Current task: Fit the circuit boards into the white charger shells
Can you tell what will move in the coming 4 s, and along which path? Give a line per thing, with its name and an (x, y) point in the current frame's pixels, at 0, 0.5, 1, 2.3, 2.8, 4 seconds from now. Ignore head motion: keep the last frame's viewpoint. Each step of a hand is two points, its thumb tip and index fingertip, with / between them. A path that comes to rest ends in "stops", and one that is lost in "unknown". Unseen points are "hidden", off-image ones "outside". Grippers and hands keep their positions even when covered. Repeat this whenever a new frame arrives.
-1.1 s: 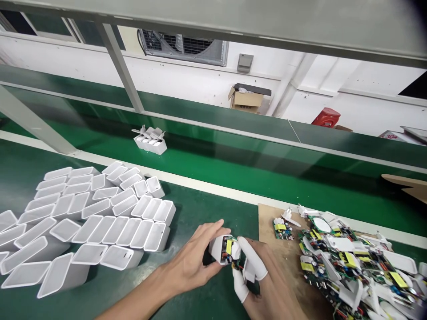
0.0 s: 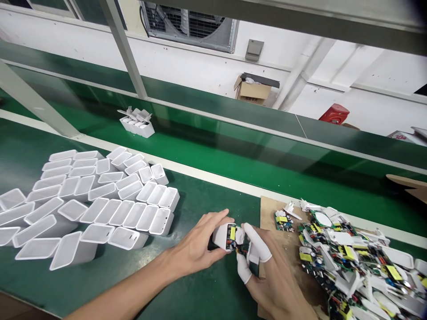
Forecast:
white charger shell: (221, 236) (221, 235) (221, 236) (231, 235) (224, 238) (222, 235)
circuit board with white plug cap: (236, 238) (236, 238) (235, 242) (235, 241) (227, 230) (220, 225)
left hand: (224, 247)/(228, 210) (226, 248)/(228, 211) (227, 251)/(229, 213) (225, 251)/(230, 214) (218, 234)/(220, 205) (215, 226)/(219, 227)
right hand: (248, 252)/(245, 225) (248, 252)/(244, 225) (248, 253)/(244, 229) (251, 249)/(251, 221) (237, 247)/(227, 234) (239, 250)/(226, 233)

